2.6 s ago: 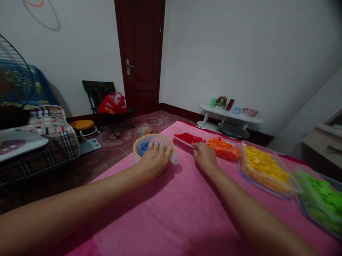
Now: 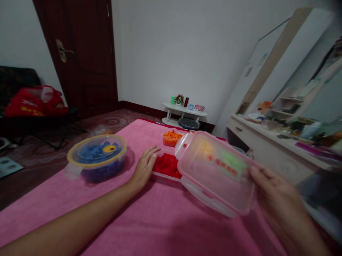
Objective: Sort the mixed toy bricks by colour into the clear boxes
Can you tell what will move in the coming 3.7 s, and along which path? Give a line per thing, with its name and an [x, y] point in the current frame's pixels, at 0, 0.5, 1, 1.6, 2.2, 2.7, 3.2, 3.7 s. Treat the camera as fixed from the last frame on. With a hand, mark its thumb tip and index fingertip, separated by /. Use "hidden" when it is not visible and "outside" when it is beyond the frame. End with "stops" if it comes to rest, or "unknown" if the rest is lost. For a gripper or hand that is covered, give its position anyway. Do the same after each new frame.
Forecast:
clear box of red bricks: [168, 167] [172, 171] [173, 172] [173, 171] [173, 171] [173, 168] [172, 169] [175, 170]
pink-rimmed clip lid: hidden [178, 159] [174, 164] [174, 164] [173, 166] [173, 163] [172, 163] [175, 164]
left hand: [155, 155]/[161, 150] [150, 149]/[158, 152] [153, 151]/[149, 154] [156, 158]/[150, 150] [157, 160]/[149, 171] [153, 164]/[150, 171] [152, 165]/[150, 170] [155, 155]/[150, 166]

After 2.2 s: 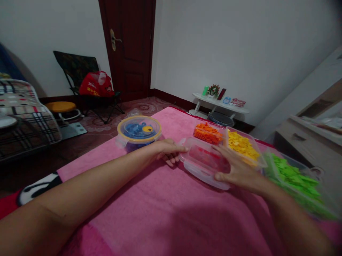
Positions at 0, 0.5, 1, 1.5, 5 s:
clear box of red bricks: [206, 166] [205, 163] [204, 163] [208, 165] [193, 167]
pink-rimmed clip lid: [206, 161] [204, 158] [204, 157] [209, 160] [194, 163]
left hand: [192, 150]/[182, 159] [186, 153]/[183, 159] [185, 153]/[183, 159] [191, 145]/[182, 154] [193, 128]/[197, 129]
right hand: [214, 172]/[214, 147] [214, 178]/[211, 147] [212, 178]/[208, 150] [224, 173]/[223, 141] [341, 153]/[329, 153]

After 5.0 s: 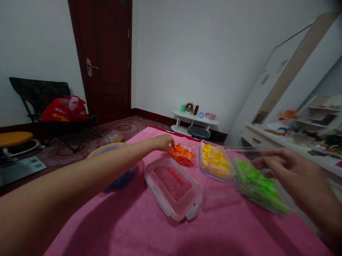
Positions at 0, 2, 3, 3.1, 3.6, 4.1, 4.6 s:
clear box of orange bricks: [182, 154] [181, 155] [181, 155] [181, 155] [180, 155] [161, 149] [162, 150]
thin transparent lid: [243, 158] [181, 150] [182, 150] [182, 150] [180, 150] [162, 145] [163, 146]
left hand: [169, 149]/[174, 149] [169, 152]/[169, 141] [165, 154]/[169, 140] [165, 154]/[169, 140] [163, 150]/[166, 139] [155, 141]/[155, 137] [196, 199]/[199, 181]
right hand: [267, 159]/[262, 159] [196, 155]/[194, 150] [195, 160]/[192, 147] [195, 160]/[192, 148] [188, 156]/[190, 146] [181, 156]/[185, 145] [220, 175]/[217, 166]

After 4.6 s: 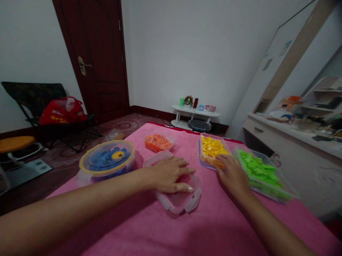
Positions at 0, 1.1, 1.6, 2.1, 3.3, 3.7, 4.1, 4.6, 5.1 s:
clear box of yellow bricks: [214, 151] [222, 166] hidden hidden outside outside outside outside outside
blue-rimmed lid with calligraphy: hidden hidden [216, 162] [216, 162] [272, 168] [280, 238] [279, 240] [276, 244] [268, 244]
left hand: [193, 192]/[197, 173] [189, 192]/[189, 180] [183, 192]/[193, 171] [198, 230]/[217, 209] [200, 219]/[198, 175] [216, 254]/[231, 206] [216, 249]/[230, 226] [208, 238]/[227, 235] [217, 255]/[240, 249]
right hand: [220, 166]/[217, 158] [244, 192]/[241, 184] unknown

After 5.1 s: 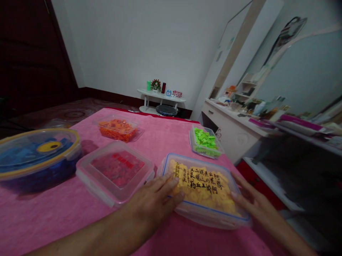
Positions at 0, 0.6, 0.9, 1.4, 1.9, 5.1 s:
clear box of green bricks: [205, 142] [205, 142] [205, 142] [206, 142] [202, 127] [175, 142]
blue-rimmed lid with calligraphy: hidden hidden hidden hidden [204, 148] [175, 134]
left hand: [168, 204]/[183, 194] [175, 212]/[191, 196] [176, 215]/[192, 198] [176, 205]/[187, 187] [149, 166]/[156, 161] [155, 134]/[153, 138]
right hand: [233, 189]/[231, 172] [238, 187]/[239, 167] [225, 192]/[223, 171] [223, 148]/[222, 151] [215, 136]/[216, 140] [192, 134]/[192, 132]

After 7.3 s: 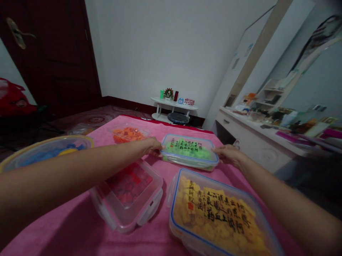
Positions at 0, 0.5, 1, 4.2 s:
clear box of red bricks: [127, 196] [127, 196] [127, 196] [173, 136]
pink-rimmed clip lid: [127, 189] [127, 189] [127, 189] [174, 129]
clear box of green bricks: [189, 155] [216, 155] stops
blue-rimmed lid with calligraphy: [189, 148] [216, 149] [219, 150] [219, 150]
right hand: [210, 148]/[213, 149] [239, 153]/[239, 156] [247, 152]/[247, 157] unknown

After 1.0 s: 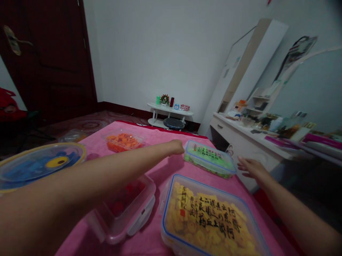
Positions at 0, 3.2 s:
clear box of red bricks: [122, 206] [167, 143]
pink-rimmed clip lid: [122, 200] [167, 137]
left hand: [186, 153]/[184, 150] [158, 141]/[160, 141]

